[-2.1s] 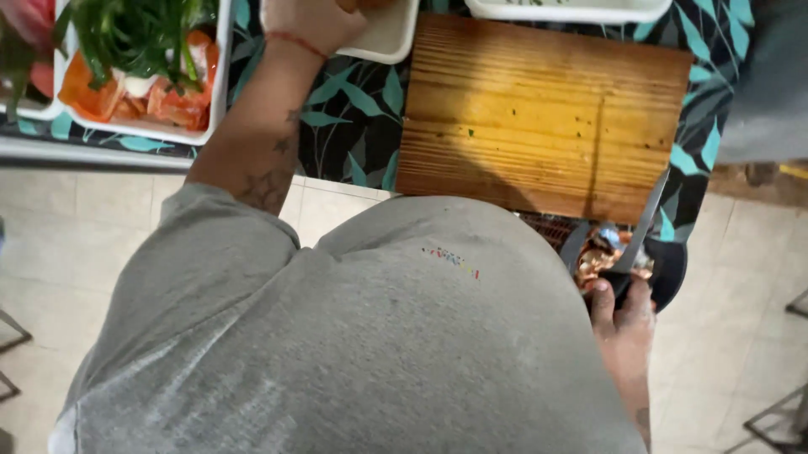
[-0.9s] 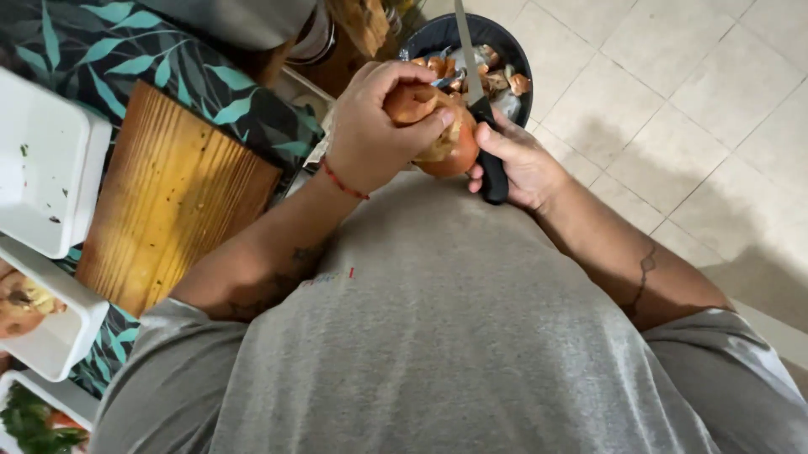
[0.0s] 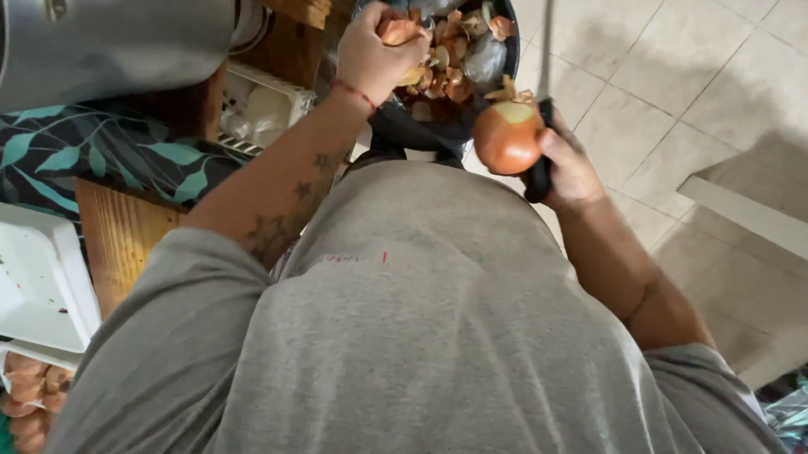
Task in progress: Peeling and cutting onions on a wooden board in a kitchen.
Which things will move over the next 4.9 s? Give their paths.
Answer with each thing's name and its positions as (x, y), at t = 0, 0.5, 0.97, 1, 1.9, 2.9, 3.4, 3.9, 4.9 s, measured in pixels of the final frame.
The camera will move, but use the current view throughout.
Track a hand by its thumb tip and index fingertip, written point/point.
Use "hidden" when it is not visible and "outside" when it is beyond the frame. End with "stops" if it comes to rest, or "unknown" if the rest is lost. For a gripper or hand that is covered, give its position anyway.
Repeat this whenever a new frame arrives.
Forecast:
onion: (509, 136) (516, 126) (462, 130) (460, 136) (460, 201) (488, 125) (476, 131) (445, 133) (373, 129)
black-handled knife: (544, 98) (565, 102) (571, 104) (573, 106) (483, 164) (501, 74) (480, 96) (461, 102) (501, 75)
left hand: (427, 41)/(400, 24) (433, 82)/(430, 72) (450, 155)/(474, 79) (450, 157)/(476, 82) (469, 151)/(497, 156) (442, 112)/(452, 67) (480, 177)/(488, 85) (444, 137)/(454, 92) (376, 152)/(365, 80)
right hand: (547, 138)/(517, 101) (554, 130)/(544, 101) (577, 120)/(544, 111) (578, 122)/(548, 110) (465, 243)/(512, 159) (487, 176)/(489, 148) (509, 154)/(518, 160) (489, 140)/(503, 133) (506, 98)/(506, 104)

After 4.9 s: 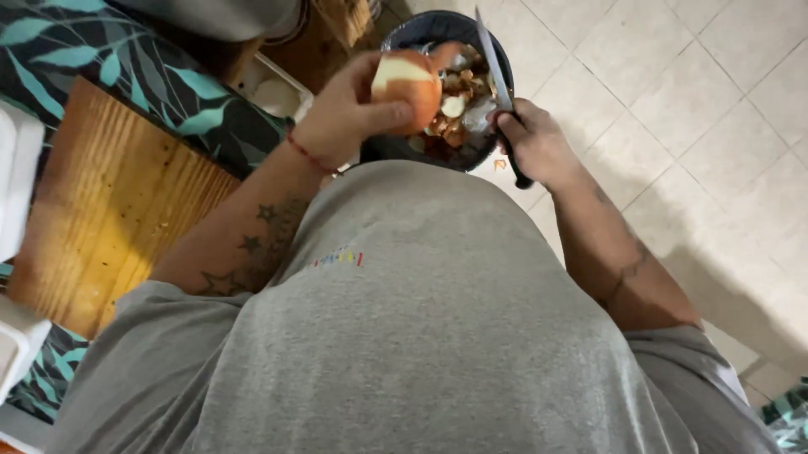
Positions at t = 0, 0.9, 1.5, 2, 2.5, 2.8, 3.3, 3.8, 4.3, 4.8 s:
onion: (405, 92) (503, 161) (499, 153) (519, 115) (520, 108) (503, 104) (475, 94) (429, 104) (417, 98) (414, 90)
black-handled knife: (502, 98) (525, 121) (522, 117) (514, 93) (520, 96) (515, 77) (507, 67) (534, 99) (494, 82) (484, 92)
onion root end slice: hidden hidden hidden hidden hidden (547, 93) (546, 81) (516, 85) hidden hidden
left hand: (408, 106)/(405, 54) (469, 193)/(522, 123) (465, 169)/(507, 127) (494, 171)/(517, 72) (517, 155)/(510, 67) (516, 142)/(498, 67) (495, 134)/(460, 57) (437, 136)/(416, 64) (404, 123)/(414, 67) (426, 129)/(413, 42)
right hand: (504, 118)/(501, 125) (501, 222)/(558, 136) (493, 214)/(551, 142) (516, 175)/(521, 143) (527, 149)/(506, 155) (530, 129)/(506, 146) (522, 109)/(513, 114) (510, 106)/(534, 101) (505, 106)/(511, 108) (495, 124)/(500, 125)

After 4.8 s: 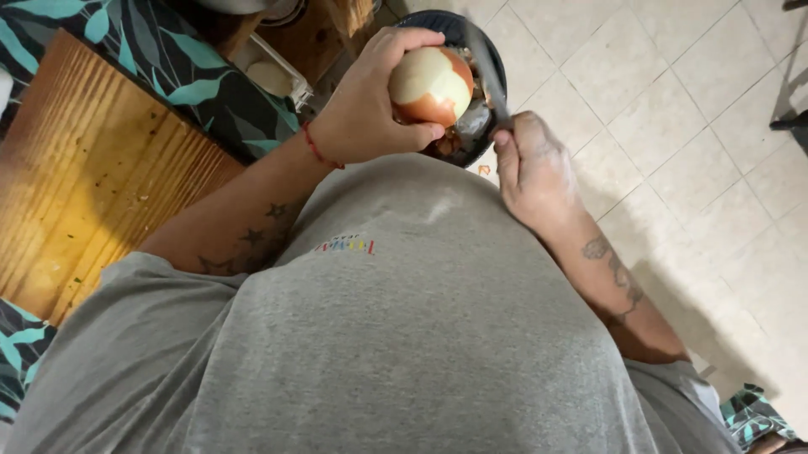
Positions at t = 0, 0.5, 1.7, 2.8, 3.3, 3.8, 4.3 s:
onion: (431, 87) (431, 87) (432, 79) (492, 108) (494, 111) (520, 100) (510, 101)
black-handled knife: (496, 98) (478, 114) (499, 132) (535, 104) (532, 109) (555, 119) (549, 119)
orange outer onion peel: hidden hidden hidden hidden hidden (485, 101) (464, 86)
left hand: (436, 128)/(437, 40) (437, 126)/(437, 42) (434, 122)/(422, 61) (494, 157)/(505, 94) (489, 144)/(487, 115) (507, 130)/(489, 86) (471, 105)/(455, 94)
right hand: (503, 132)/(507, 134) (494, 147)/(502, 147) (520, 164)/(522, 166) (515, 108)/(506, 85) (506, 114)/(496, 91) (536, 105)/(531, 82) (498, 116)/(541, 81)

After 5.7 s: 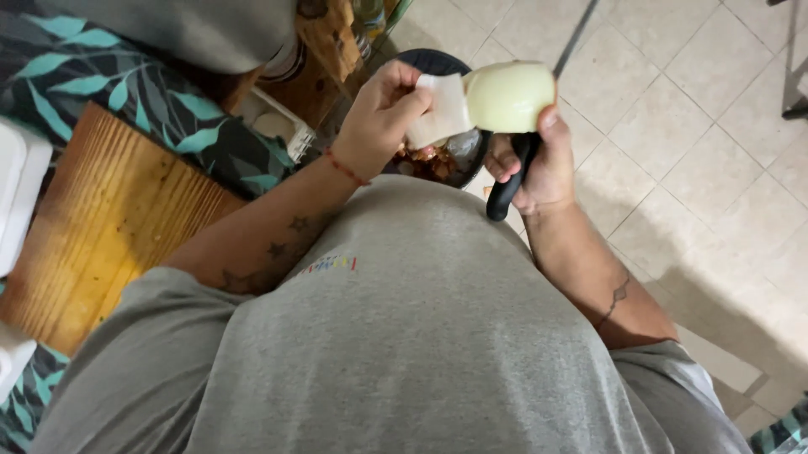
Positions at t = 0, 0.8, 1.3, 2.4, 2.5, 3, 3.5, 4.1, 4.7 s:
onion: (510, 97) (493, 111) (515, 115) (551, 139) (547, 139) (537, 119) (537, 131) (539, 125) (532, 136)
black-handled knife: (543, 107) (514, 177) (530, 155) (590, 137) (586, 135) (567, 134) (565, 143) (556, 147) (539, 190)
orange outer onion peel: (438, 110) (432, 119) (413, 119) (421, 118) (417, 118) (429, 111) (400, 116) (432, 131) (480, 163)
left hand: (421, 91)/(422, 86) (449, 129)/(441, 120) (416, 127)/(435, 119) (452, 95)/(462, 94) (450, 94)/(462, 92) (457, 100)/(470, 90) (432, 96)/(439, 96) (470, 111)/(470, 100) (515, 133)/(507, 140)
right hand: (560, 100)/(515, 93) (497, 125)/(499, 96) (544, 124)/(513, 106) (572, 161)/(541, 121) (571, 158)/(539, 120) (573, 137)/(530, 109) (577, 138)/(523, 120) (589, 129)/(520, 116) (528, 143)/(553, 121)

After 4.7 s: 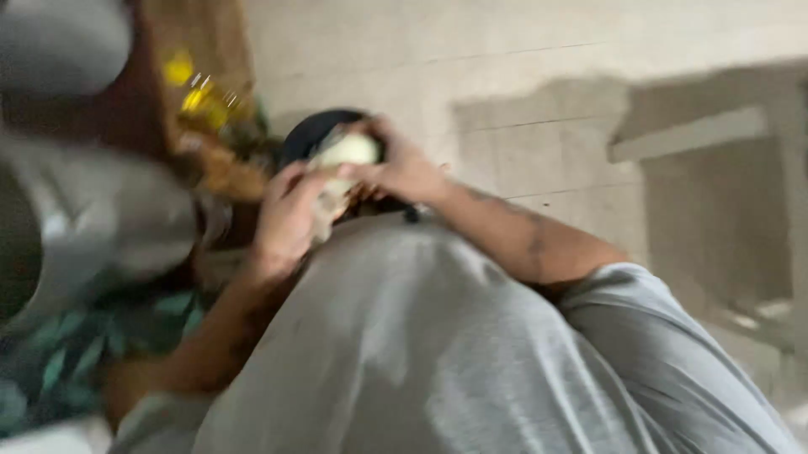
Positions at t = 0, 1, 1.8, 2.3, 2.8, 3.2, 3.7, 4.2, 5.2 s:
onion: (346, 156) (367, 134) (392, 171) (369, 171) (361, 168) (357, 162) (360, 139) (359, 145) (344, 132)
black-handled knife: (394, 183) (380, 130) (428, 198) (369, 137) (365, 132) (366, 124) (383, 112) (382, 120) (372, 112)
orange outer onion peel: (328, 208) (306, 198) hidden hidden hidden hidden hidden hidden hidden
left hand: (329, 168)/(336, 173) (276, 211)/(296, 193) (351, 178)/(346, 179) (369, 206)/(358, 154) (363, 204)/(341, 149) (351, 198)/(330, 158) (354, 174)/(340, 148) (350, 179)/(334, 166) (310, 148)/(312, 121)
right hand: (343, 166)/(355, 128) (392, 129)/(355, 133) (395, 180)/(400, 151) (368, 200)/(370, 152) (365, 198)/(364, 149) (356, 187)/(359, 143) (358, 153)/(365, 128) (355, 166)/(362, 141) (338, 157)/(352, 129)

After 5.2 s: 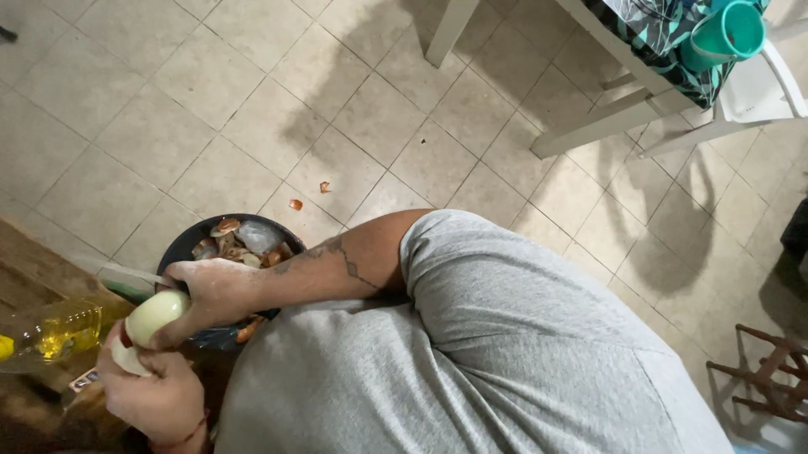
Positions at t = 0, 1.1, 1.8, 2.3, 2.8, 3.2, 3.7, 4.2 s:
onion: (157, 318) (166, 328) (191, 315) (218, 299) outside outside outside outside
black-handled knife: (164, 281) (178, 288) (189, 277) (241, 275) (157, 448) outside outside outside
white onion layer: (129, 357) (147, 384) (190, 353) (225, 307) (266, 350) (266, 350) hidden hidden
left hand: (146, 354)/(126, 336) (173, 352)/(140, 333) (164, 342)/(145, 334) (219, 345)/(191, 338) outside outside outside outside
right hand: (160, 348)/(173, 300) (173, 346)/(173, 308) (188, 324)/(200, 305) (206, 318)/(216, 272) outside/(191, 451) outside outside outside

